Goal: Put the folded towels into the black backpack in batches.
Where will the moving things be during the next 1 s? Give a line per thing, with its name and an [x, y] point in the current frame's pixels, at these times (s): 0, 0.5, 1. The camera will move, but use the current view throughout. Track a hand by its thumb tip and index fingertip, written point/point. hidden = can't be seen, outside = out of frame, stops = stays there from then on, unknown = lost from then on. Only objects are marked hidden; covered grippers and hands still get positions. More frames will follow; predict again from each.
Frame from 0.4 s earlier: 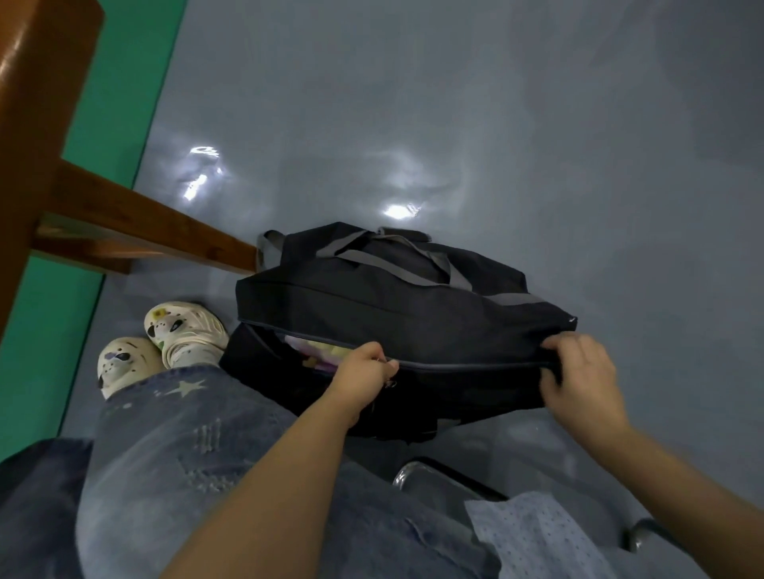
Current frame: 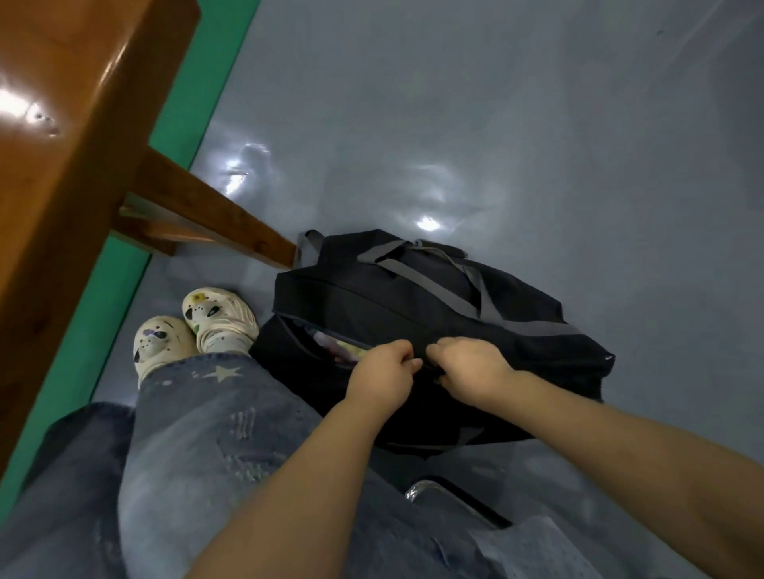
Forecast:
black bag with gray straps: [436, 332] [443, 345] [436, 351]
left hand: [416, 358]/[406, 372] [304, 313]/[298, 325] [323, 320]/[315, 323]
right hand: [435, 367]/[431, 354] [491, 420]/[513, 412] [339, 343]/[346, 332]

